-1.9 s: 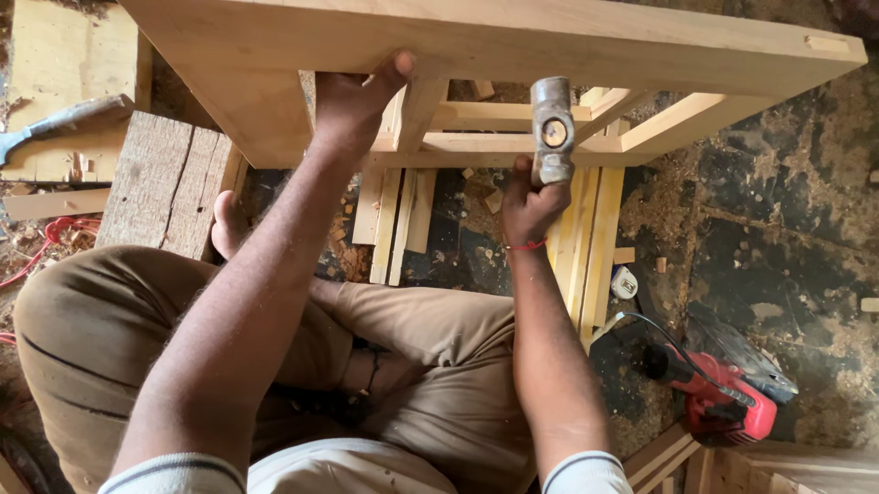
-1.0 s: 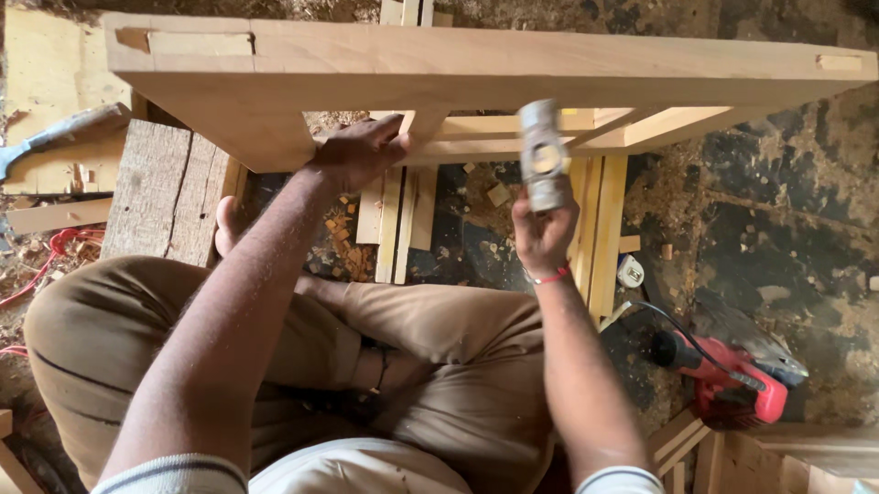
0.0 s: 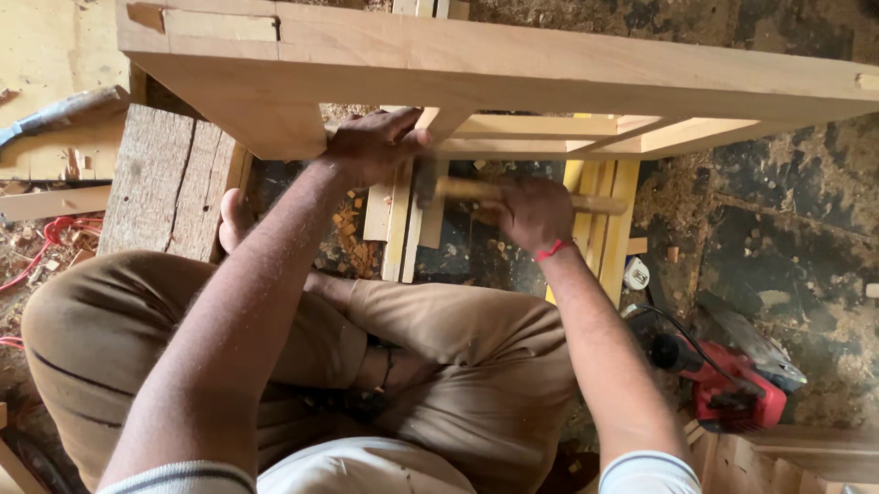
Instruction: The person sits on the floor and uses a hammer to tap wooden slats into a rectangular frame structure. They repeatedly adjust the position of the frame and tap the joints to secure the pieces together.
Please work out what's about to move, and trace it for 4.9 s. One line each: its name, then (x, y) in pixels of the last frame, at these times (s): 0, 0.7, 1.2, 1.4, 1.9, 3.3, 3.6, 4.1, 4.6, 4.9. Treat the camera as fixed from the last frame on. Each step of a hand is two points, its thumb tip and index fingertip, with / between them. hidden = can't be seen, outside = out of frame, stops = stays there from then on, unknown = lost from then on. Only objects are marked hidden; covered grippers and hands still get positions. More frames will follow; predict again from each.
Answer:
wooden frame with slats: (508, 102) (513, 102) (510, 94) (508, 95) (505, 99) (488, 72) (509, 81) (500, 78) (496, 76) (488, 76)
ball-peen hammer with wooden handle: (501, 193) (494, 201) (492, 219) (484, 235) (512, 224) (728, 214) (722, 207) (598, 150) (597, 148) (594, 155)
left hand: (429, 130)/(424, 114) (431, 132)/(405, 111) (430, 134)/(416, 101) (430, 134)/(413, 103) (430, 138)/(401, 108) (622, 34)/(582, 38) (623, 40)/(622, 19) (628, 41)/(608, 12) (630, 39)/(604, 10) (625, 39)/(595, 10)
right hand: (480, 206)/(497, 183) (480, 202)/(493, 180) (471, 227)/(489, 206) (467, 247)/(483, 224) (500, 232)/(523, 212) (697, 184)/(689, 188) (689, 178)/(676, 181) (580, 149)/(564, 154) (577, 141)/(560, 147) (575, 142)/(561, 148)

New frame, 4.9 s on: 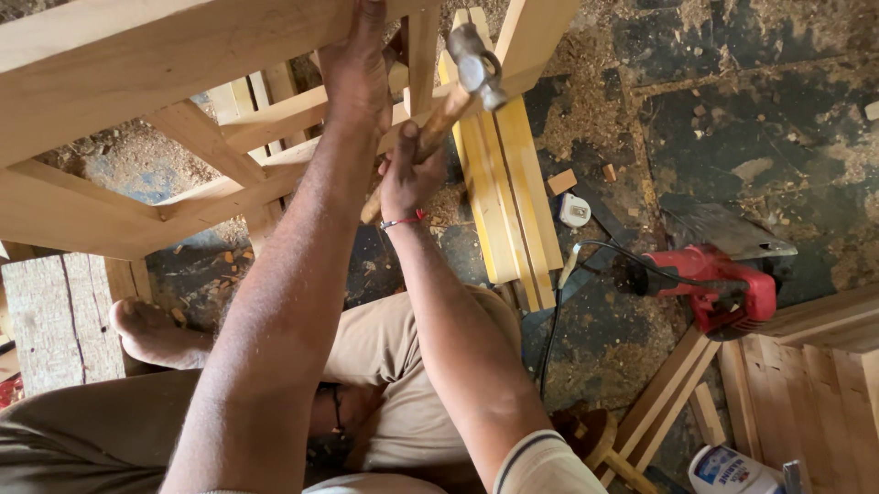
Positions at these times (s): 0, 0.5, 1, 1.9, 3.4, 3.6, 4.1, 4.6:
wooden frame with slats: (277, 104) (280, 105) (277, 112) (270, 110) (279, 127) (306, 120) (315, 124) (324, 128)
ball-peen hammer with wooden handle: (437, 126) (448, 123) (487, 126) (405, 126) (565, 119) (565, 121) (573, 134) (435, 208)
left hand: (377, 0)/outside (361, 6)/outside (379, 9)/outside (360, 4)/outside (393, 97)/(378, 102) (400, 148)/(376, 116) (405, 137)/(397, 109) (404, 144)/(412, 121)
right hand: (404, 124)/(402, 135) (421, 120)/(413, 131) (465, 115)/(446, 129) (380, 136)/(382, 155) (531, 101)/(524, 113) (532, 103)/(528, 115) (543, 115)/(534, 125) (416, 186)/(415, 202)

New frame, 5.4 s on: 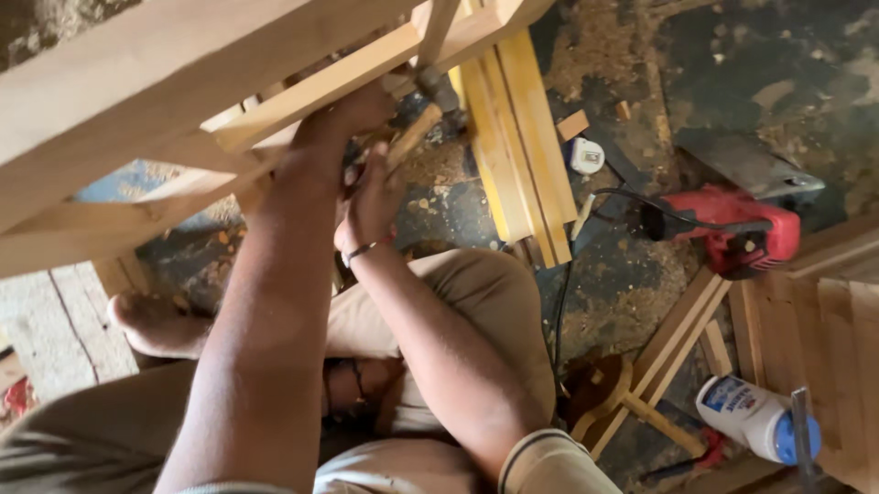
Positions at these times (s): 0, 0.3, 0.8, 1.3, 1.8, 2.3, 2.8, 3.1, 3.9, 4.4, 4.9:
wooden frame with slats: (295, 89) (295, 93) (289, 92) (289, 90) (290, 98) (287, 99) (288, 95) (290, 98) (285, 104) stops
left hand: (390, 97)/(383, 68) (388, 96)/(378, 69) (384, 96)/(374, 69) (383, 95)/(369, 68) (372, 96)/(390, 70) (374, 99)/(388, 68) (381, 102)/(374, 70) (394, 99)/(374, 66) (409, 86)/(381, 51) stops
right hand: (381, 144)/(370, 156) (374, 143)/(365, 163) (388, 145)/(371, 157) (391, 148)/(373, 160) (391, 139)/(374, 147) (397, 145)/(379, 164) (392, 146)/(376, 162) (394, 148)/(378, 166) (388, 157)/(368, 157) (384, 159)/(374, 178) (387, 159)/(370, 168)

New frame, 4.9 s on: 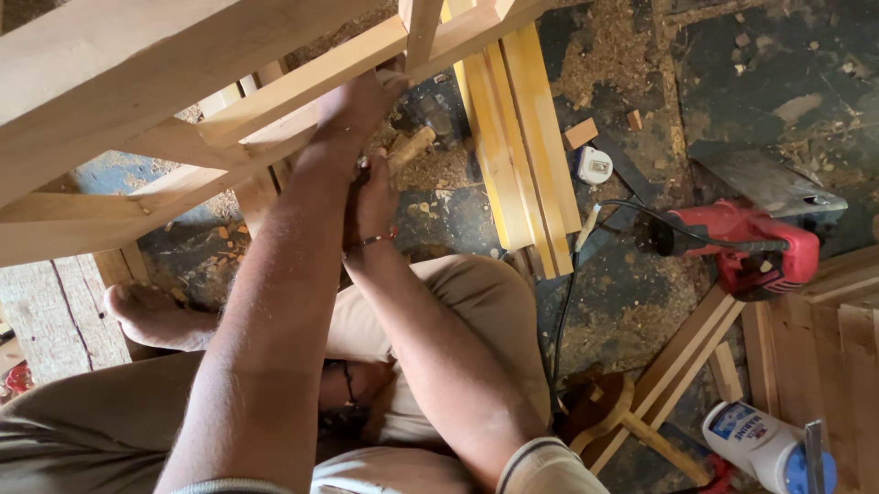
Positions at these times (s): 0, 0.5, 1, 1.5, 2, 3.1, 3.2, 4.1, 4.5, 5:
wooden frame with slats: (282, 89) (278, 83) (332, 174) (326, 183) (333, 186) (335, 184) (333, 181) (334, 180) (361, 182) (323, 196)
ball-peen hammer with wooden handle: (398, 156) (461, 159) (691, 145) (523, 21) (485, 23) (489, 10) outside (599, 304) (538, 267) (485, 258)
left hand: (408, 81)/(386, 60) (399, 86)/(386, 62) (390, 79)/(386, 56) (379, 85)/(369, 64) (374, 85)/(368, 71) (382, 90)/(384, 74) (387, 96)/(396, 69) (395, 97)/(389, 76) (403, 98)/(398, 76) (402, 116)/(394, 89)
right hand: (381, 151)/(363, 160) (455, 140)/(439, 155) (628, 168)/(658, 151) (550, 87)/(555, 7) (478, 68)/(453, 23) (488, 48)/(468, 4) (522, 41)/outside (587, 307)/(597, 286) (544, 246)/(558, 208) (430, 205)/(417, 160)

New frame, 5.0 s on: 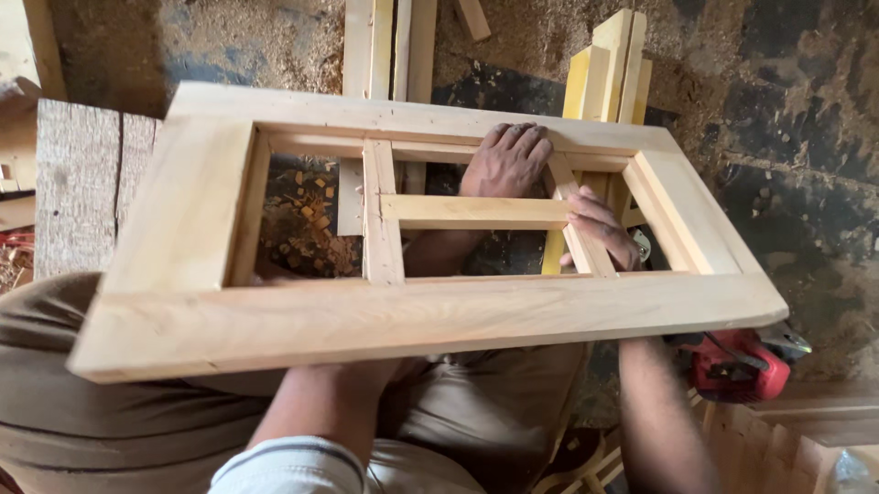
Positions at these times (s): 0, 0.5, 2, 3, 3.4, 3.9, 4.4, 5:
wooden frame with slats: (453, 213) (458, 143) (442, 109) (428, 102) (428, 102) (432, 103) (441, 110) (438, 111)
ball-peen hammer with wooden handle: (589, 316) (559, 297) stops
small wooden block: (472, 18) hidden hidden hidden (424, 60) (311, 61) (333, 85) (349, 76)
left hand: (536, 167)/(540, 144) (416, 227)/(401, 207) (374, 120)/(356, 85) (350, 71)/(342, 62) (364, 69)/(359, 61) (297, 86)/(285, 46) (303, 81)/(303, 56) (343, 79)/(342, 63)
right hand: (556, 257)/(570, 220) (580, 207)/(591, 189) (535, 97)/(538, 103) (458, 63)/(485, 83) (448, 99)/(451, 90) (393, 237)/(392, 162) (397, 230)/(398, 164) (395, 228)/(393, 165)

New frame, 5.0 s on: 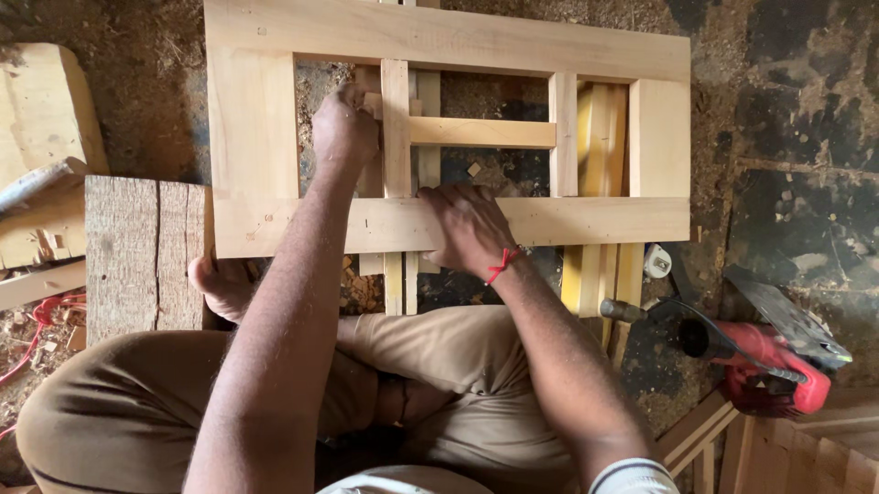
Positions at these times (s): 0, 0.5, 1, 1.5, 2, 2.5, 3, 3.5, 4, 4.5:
wooden frame with slats: (464, 133) (466, 131) (462, 130) (456, 131) (455, 129) (455, 134) (453, 129) stops
ball-peen hammer with wooden handle: (621, 318) (621, 318) (618, 320) (635, 342) (384, 211) (408, 218) (417, 203) (460, 209) (519, 238) (483, 241)
left hand: (369, 108)/(366, 93) (371, 113)/(356, 94) (414, 129)/(372, 124) (409, 136)/(374, 121) (405, 134)/(368, 121) (406, 133)/(368, 121) (405, 135)/(369, 123) (405, 127)/(365, 119) (396, 129)/(363, 121) (391, 139)/(363, 119)
right hand: (428, 253)/(425, 190) (427, 255)/(433, 194) (611, 314)/(640, 307) (634, 323)/(648, 313) (471, 181)/(464, 134) (463, 182)/(454, 130) (464, 171)/(458, 115) (478, 177)/(479, 122) (489, 180)/(495, 125) (455, 177)/(450, 125)

